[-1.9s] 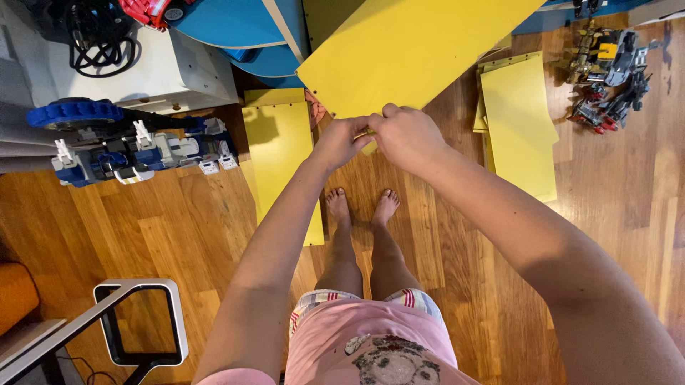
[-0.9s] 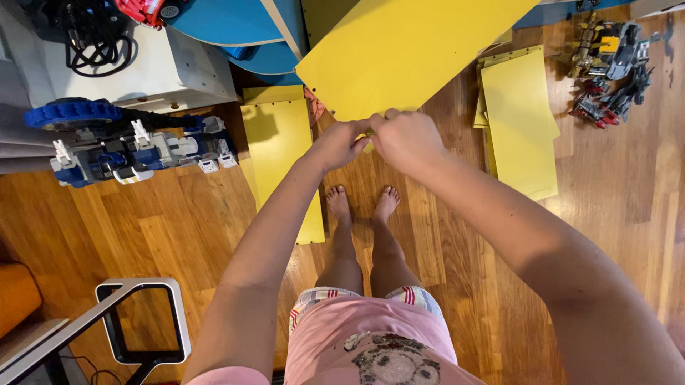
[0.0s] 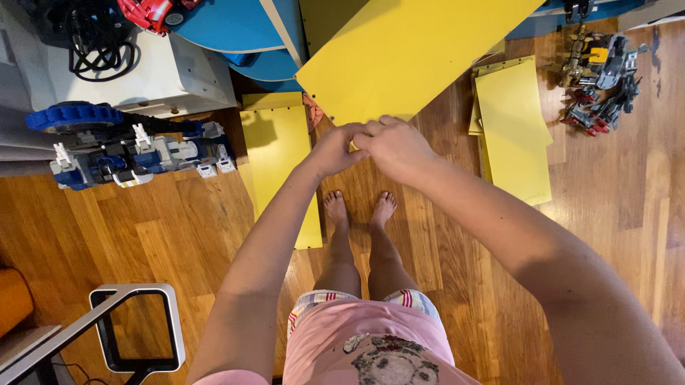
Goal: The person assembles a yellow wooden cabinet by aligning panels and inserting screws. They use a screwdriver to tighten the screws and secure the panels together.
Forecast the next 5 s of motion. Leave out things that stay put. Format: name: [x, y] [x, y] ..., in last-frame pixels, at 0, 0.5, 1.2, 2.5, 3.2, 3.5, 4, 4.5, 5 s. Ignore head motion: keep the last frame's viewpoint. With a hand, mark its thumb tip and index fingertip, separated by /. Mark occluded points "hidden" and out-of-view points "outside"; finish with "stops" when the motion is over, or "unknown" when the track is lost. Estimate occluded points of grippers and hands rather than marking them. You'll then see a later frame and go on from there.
left hand: [367, 155]/[370, 131] [366, 147]/[365, 127] [367, 150]/[367, 128] [364, 149]/[368, 123] [360, 144]/[356, 126] [362, 144]/[359, 116] [363, 145]/[361, 119] stops
right hand: [372, 154]/[367, 145] [364, 140]/[371, 128] [372, 146]/[365, 130] [371, 150]/[363, 142] [374, 146]/[354, 131] [367, 145]/[361, 138] [366, 146]/[364, 130] [364, 145]/[357, 126] [368, 146]/[362, 138]

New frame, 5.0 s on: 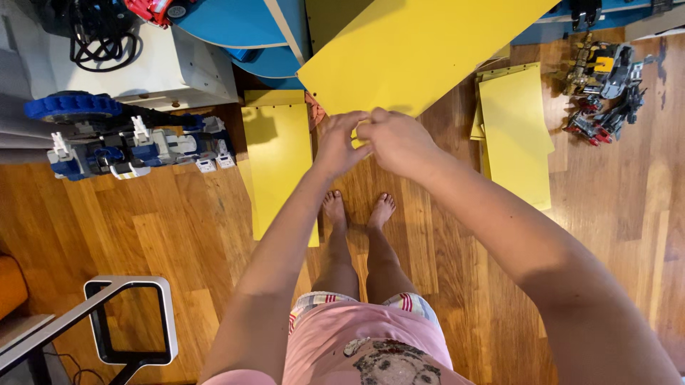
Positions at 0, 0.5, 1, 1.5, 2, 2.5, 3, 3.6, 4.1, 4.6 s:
green-handled screwdriver: [358, 136] [369, 134] [422, 133] [420, 110] outside [392, 6] [477, 77] [483, 62] [466, 70] [491, 47]
large yellow cabinet panel: [420, 45] [420, 45] [420, 45] [420, 45] [420, 45] [420, 45] [420, 45] outside outside outside
small metal screw: hidden hidden hidden [329, 81] outside hidden hidden hidden hidden hidden
left hand: [371, 146]/[367, 121] [362, 156]/[361, 123] [350, 150]/[346, 147] [329, 95]/[323, 89] outside outside [397, 64]/[394, 49] [392, 39]/[372, 4] [390, 39]/[363, 5] [442, 24]/outside
right hand: [374, 145]/[368, 138] [388, 146]/[380, 135] [458, 144]/[456, 136] [451, 145]/[455, 137] [395, 32]/[386, 15] [395, 58]/[399, 26] [464, 93]/[461, 109] [468, 77]/[461, 84] [449, 85]/[438, 96] [482, 73]/[479, 81]

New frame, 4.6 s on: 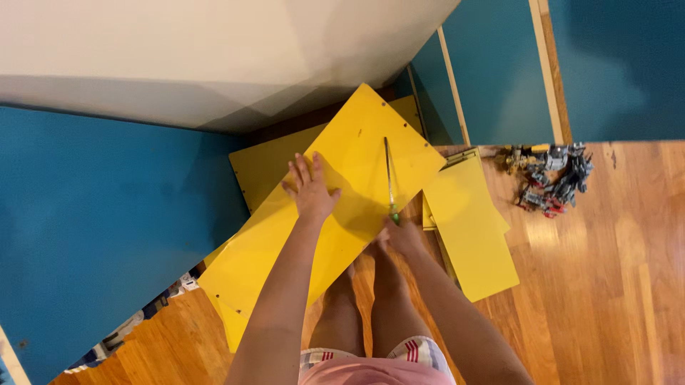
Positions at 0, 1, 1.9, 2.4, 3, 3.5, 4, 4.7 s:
green-handled screwdriver: [391, 192] [419, 139] [409, 130] [402, 124] [415, 110] [411, 124] stops
left hand: [338, 194]/[313, 155] [392, 168]/[383, 140] [395, 161]/[387, 134] [394, 132]/[405, 117] [408, 129]/[415, 101] [407, 135]/[413, 120] stops
right hand: [386, 220]/[388, 220] [438, 157]/[435, 141] [419, 108]/[422, 111] [407, 90]/[407, 98] [434, 76]/[428, 92] [431, 96]/[424, 119] stops

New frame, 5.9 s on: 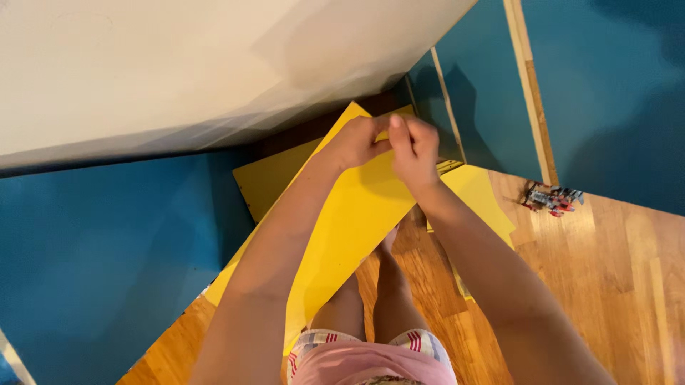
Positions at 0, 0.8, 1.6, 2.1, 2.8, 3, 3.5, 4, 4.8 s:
green-handled screwdriver: hidden [388, 117] hidden hidden [391, 118] [384, 121] [379, 128] [469, 141] outside
small metal screw: hidden hidden hidden hidden hidden hidden hidden [426, 158] outside
left hand: [393, 147]/[395, 130] [397, 123]/[400, 111] [398, 133]/[399, 122] [390, 127]/[389, 124] [394, 132]/[398, 114] [401, 124]/[397, 112] [394, 135]/[395, 120] [429, 146]/[431, 143] outside
right hand: [396, 115]/[399, 137] [393, 84]/[398, 106] [391, 102]/[397, 116] [387, 92]/[389, 113] [394, 101]/[396, 101] [387, 105]/[394, 103] [386, 121]/[400, 119] [501, 191]/[504, 169] outside

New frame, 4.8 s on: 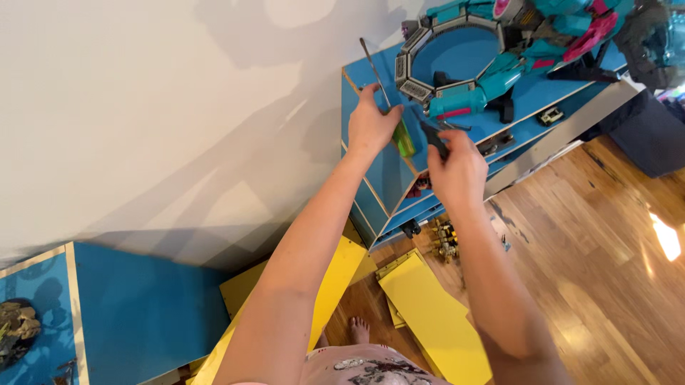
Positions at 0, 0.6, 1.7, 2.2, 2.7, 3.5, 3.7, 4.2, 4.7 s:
black-handled screwdriver: [431, 133] [421, 163] [343, 208] [340, 210] [342, 211] [337, 209] [336, 209] [334, 208] hidden
left hand: [401, 108]/[377, 85] [386, 124]/[376, 100] [344, 268]/[326, 230] [345, 266]/[327, 228] [345, 266]/[327, 228] [345, 264]/[327, 226] [346, 264]/[328, 227] [341, 211]/[340, 209] [342, 208]/[341, 205]
right hand: [433, 148]/[444, 137] [432, 171]/[433, 165] [346, 210]/[352, 208] [344, 212]/[352, 212] [347, 215]/[352, 211] [338, 209]/[347, 210] [337, 211]/[346, 209] [330, 204]/[331, 194] [337, 188]/[341, 201]

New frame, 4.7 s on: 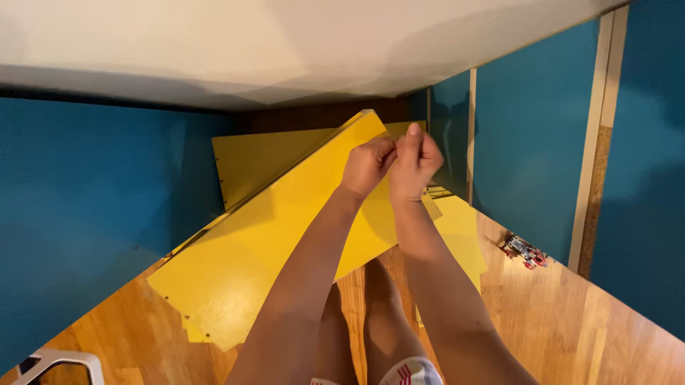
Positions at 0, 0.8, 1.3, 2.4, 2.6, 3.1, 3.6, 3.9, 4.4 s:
left hand: [395, 155]/[396, 148] [398, 152]/[396, 145] [397, 152]/[395, 149] [377, 155]/[379, 120] [377, 155]/[380, 122] [397, 154]/[397, 148] stops
right hand: [409, 129]/[402, 151] [405, 128]/[400, 148] [407, 123]/[401, 147] [431, 130]/[419, 158] [424, 117]/[419, 146] [404, 129]/[400, 141] [409, 134]/[402, 156] [397, 137]/[402, 155] [408, 147]/[405, 150]

